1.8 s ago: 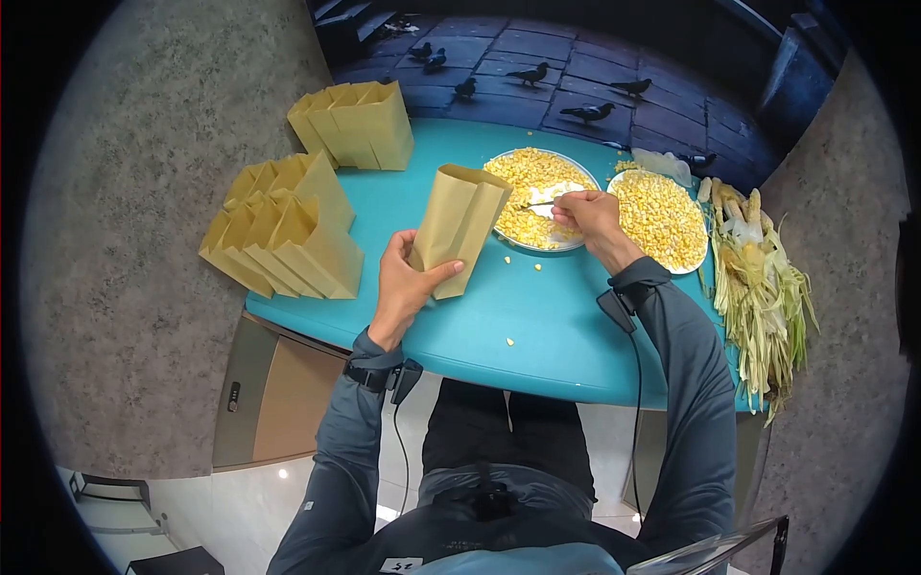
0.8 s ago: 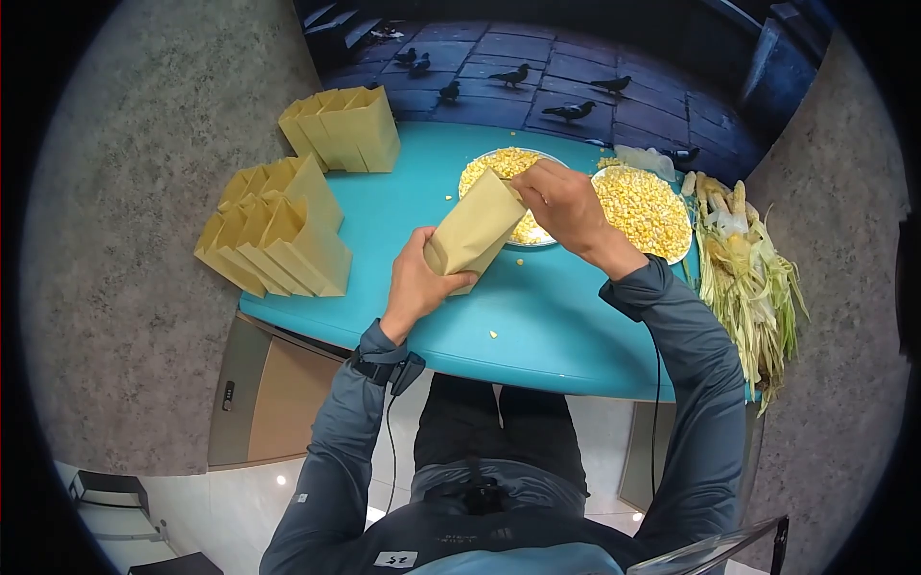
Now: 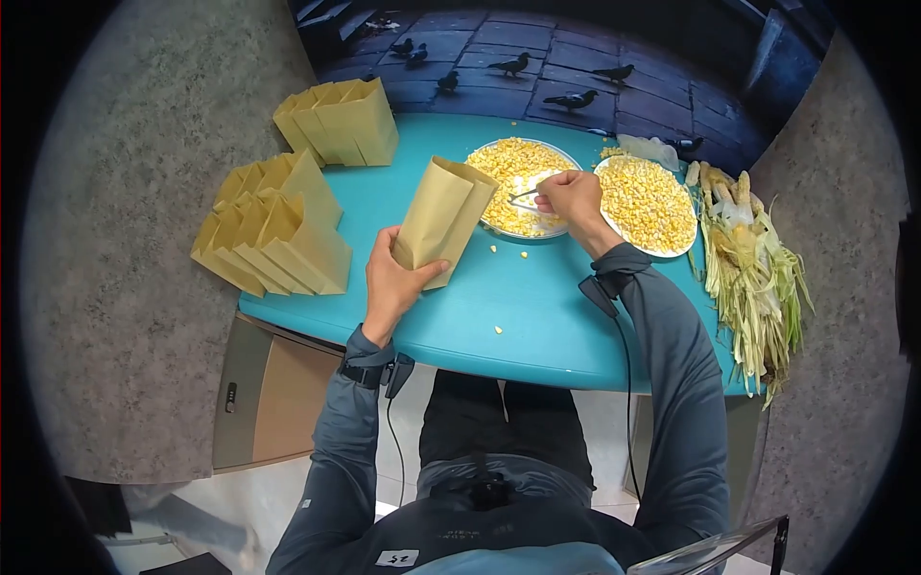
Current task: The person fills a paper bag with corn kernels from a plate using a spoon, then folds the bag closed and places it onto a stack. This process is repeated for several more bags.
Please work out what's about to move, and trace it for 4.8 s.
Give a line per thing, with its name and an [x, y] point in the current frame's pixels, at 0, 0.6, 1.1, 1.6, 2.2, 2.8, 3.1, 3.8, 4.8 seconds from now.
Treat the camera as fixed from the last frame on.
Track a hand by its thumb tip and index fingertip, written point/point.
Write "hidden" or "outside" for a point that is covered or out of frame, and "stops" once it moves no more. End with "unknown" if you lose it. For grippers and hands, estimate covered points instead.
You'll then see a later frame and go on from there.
brown paper bag: [443, 221] [474, 219] [448, 223] [446, 223] [469, 217] [424, 228] [433, 237] [349, 181] [308, 191]
small metal spoon: [527, 193] [562, 149] [569, 191] [529, 183] [520, 163] [550, 202] stops
left hand: [445, 263]/[408, 232] [471, 262]/[435, 228] [451, 264]/[415, 234] [447, 266]/[410, 236] [469, 261]/[431, 228] [439, 273]/[429, 244] [448, 290]/[432, 252] [393, 289]/[343, 258] [328, 284]/[300, 280]
right hand: [544, 186]/[545, 188] [580, 146]/[582, 146] [580, 178]/[582, 178] [547, 177]/[548, 178] [551, 162]/[550, 160] [570, 205]/[574, 203] [513, 204]/[516, 167] [355, 169]/[359, 153] [305, 190]/[312, 178]

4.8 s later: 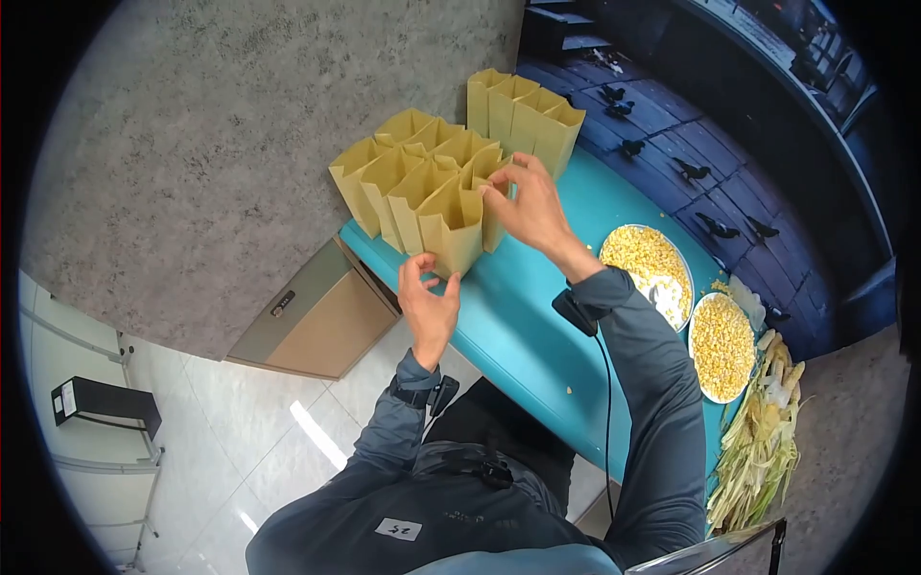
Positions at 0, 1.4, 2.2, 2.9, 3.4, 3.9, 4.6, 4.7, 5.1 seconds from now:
brown paper bag: [558, 139] [555, 143] [565, 312] [525, 310] [534, 299] [520, 294] [541, 286] stops
small metal spoon: [655, 299] [655, 299] [655, 299] [655, 299] [656, 311] [667, 302] [660, 260] [655, 272] [678, 269]
left hand: [456, 275]/[433, 258] [460, 289]/[422, 270] [547, 379]/[559, 281] [548, 371]/[546, 307] [537, 329]/[541, 271] [535, 328]/[529, 270] [549, 330]/[545, 265] stops
right hand: [490, 188]/[500, 178] [559, 140]/[565, 119] [596, 379]/[606, 369] [673, 362]/[685, 353] [663, 331]/[669, 339] [688, 312]/[685, 314] [674, 270]/[674, 266] [670, 280]/[669, 277] [690, 278]/[691, 275]

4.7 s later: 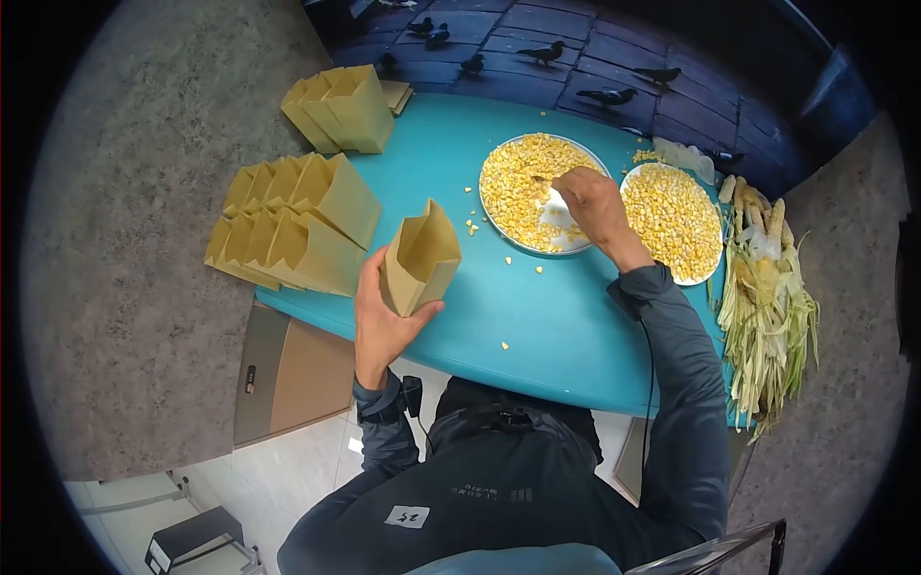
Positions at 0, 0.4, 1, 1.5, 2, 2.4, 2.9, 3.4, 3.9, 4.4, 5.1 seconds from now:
brown paper bag: [420, 259] [428, 253] [458, 237] [485, 216] [469, 218] [460, 223] [489, 217] [505, 224] [466, 218] [478, 225] [487, 222]
small metal spoon: [548, 180] [575, 164] [558, 192] [573, 175] [588, 182] [548, 202] [578, 176] [550, 187] [562, 183] [561, 192] [609, 187]
left hand: [439, 302]/[396, 247] [439, 297]/[406, 246] [453, 288]/[422, 231] [483, 268]/[448, 214] [471, 268]/[433, 216] [461, 271]/[424, 221] [485, 266]/[451, 213] [502, 276]/[475, 217] [473, 267]/[435, 218] [482, 272]/[443, 221] [496, 266]/[456, 222]
right hand: [561, 182]/[559, 179] [587, 168]/[586, 164] [572, 192]/[575, 193] [595, 175]/[595, 174] [601, 189]/[602, 184] [561, 205]/[564, 205] [597, 180]/[599, 181] [567, 198]/[567, 194] [572, 188]/[575, 188] [578, 193]/[583, 193] [627, 195]/[625, 195]

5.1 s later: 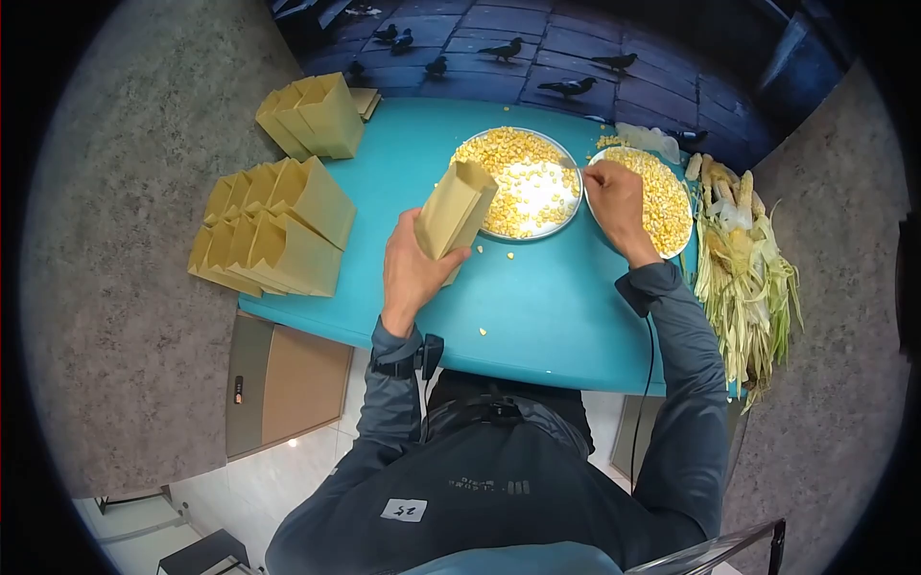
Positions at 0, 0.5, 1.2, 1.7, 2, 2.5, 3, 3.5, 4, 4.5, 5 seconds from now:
brown paper bag: [455, 211] [438, 230] [426, 234] [433, 227] [455, 209] [459, 209] [437, 219] [465, 217] [461, 217] [438, 227] [427, 229]
small metal spoon: [571, 170] [557, 153] [568, 160] [524, 182] [536, 164] [563, 168] [515, 196] [544, 171] [559, 188] [543, 215] [522, 213]
left hand: [467, 252]/[425, 213] [450, 271]/[407, 233] [436, 280]/[395, 237] [442, 270]/[398, 226] [457, 259]/[414, 211] [465, 255]/[425, 211] [448, 263]/[405, 222] [472, 262]/[429, 217] [471, 260]/[429, 220] [446, 269]/[402, 233] [437, 272]/[392, 234]
right hand: [589, 175]/[587, 176] [570, 164]/[567, 163] [579, 166]/[578, 164] [533, 184]/[538, 184] [556, 166]/[561, 166] [575, 177]/[575, 174] [527, 199]/[529, 200] [561, 180]/[565, 178] [579, 209]/[580, 204] [556, 224]/[556, 223] [530, 220]/[535, 220]

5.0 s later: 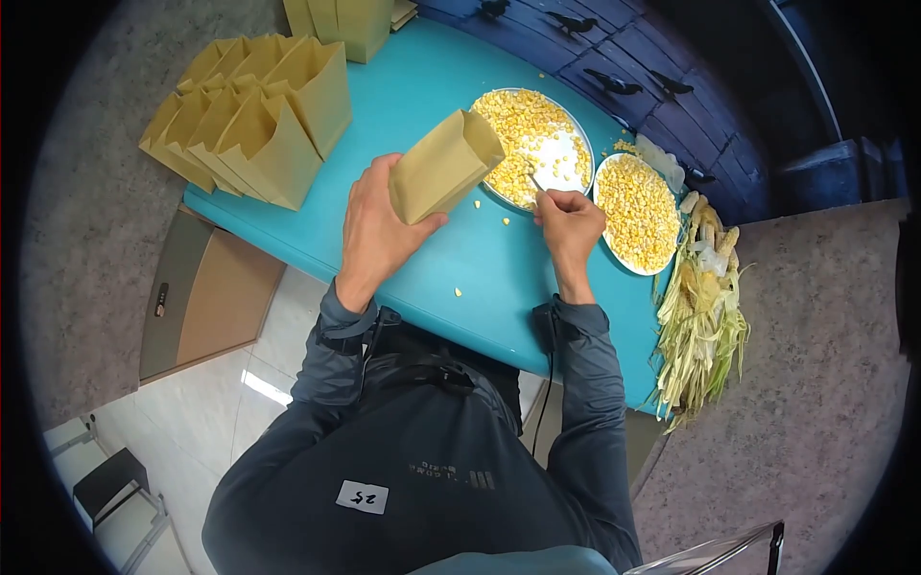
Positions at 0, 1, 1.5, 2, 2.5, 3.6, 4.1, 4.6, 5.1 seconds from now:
brown paper bag: [445, 167] [499, 166] [452, 160] [480, 166] [500, 168] [483, 163] [497, 161] [442, 157] [466, 167]
small metal spoon: [537, 184] [590, 163] [532, 174] [581, 155] [597, 151] [578, 145] [596, 146] [540, 170] [562, 156]
left hand: [438, 217]/[402, 159] [482, 216]/[457, 156] [451, 210]/[415, 155] [469, 213]/[440, 155] [488, 215]/[463, 156] [473, 212]/[444, 152] [488, 210]/[459, 155] [446, 205]/[407, 156] [461, 214]/[427, 159]
right hand: [543, 194]/[546, 196] [601, 189]/[603, 187] [540, 183]/[542, 186] [595, 169]/[596, 170] [603, 180]/[605, 177] [596, 161]/[598, 160] [602, 178]/[605, 176] [549, 182]/[551, 184] [574, 171]/[577, 171]

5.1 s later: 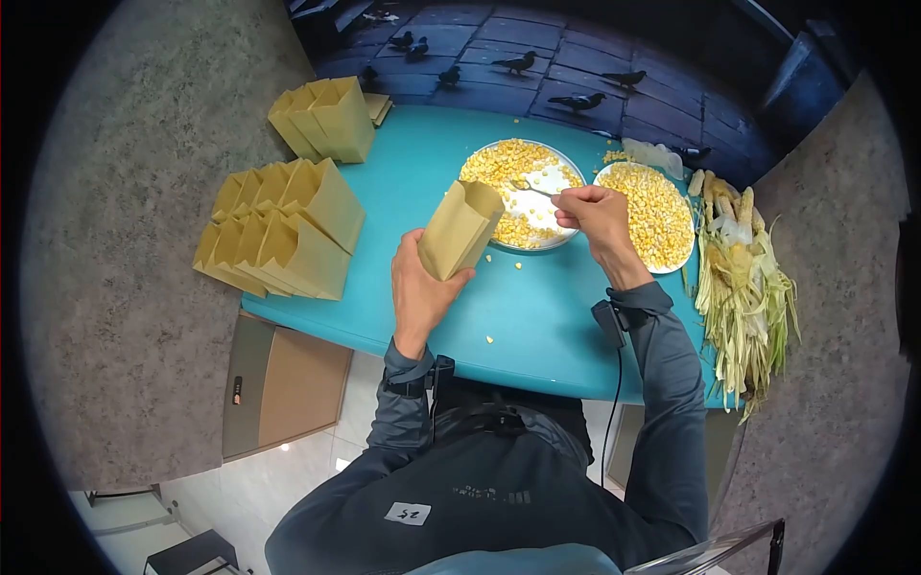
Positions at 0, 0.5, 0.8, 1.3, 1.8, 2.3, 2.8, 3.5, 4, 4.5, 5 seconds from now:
brown paper bag: [460, 230] [471, 222] [442, 230] [441, 231] [445, 231] [449, 231] [462, 225] [456, 223] [449, 227] [473, 218] [445, 225]
small metal spoon: [540, 191] [556, 191] [514, 236] [518, 234] [520, 219] [530, 223] [548, 195] [548, 208] [522, 211] [534, 181] [550, 190]
right hand: [554, 200]/[559, 199] [568, 217]/[569, 218] [536, 246]/[534, 245] [537, 248]/[535, 247] [538, 230]/[539, 232] [542, 232]/[544, 235] [562, 203]/[565, 203] [561, 217]/[561, 217] [534, 219]/[537, 219] [552, 205]/[556, 199] [560, 198]/[561, 197]

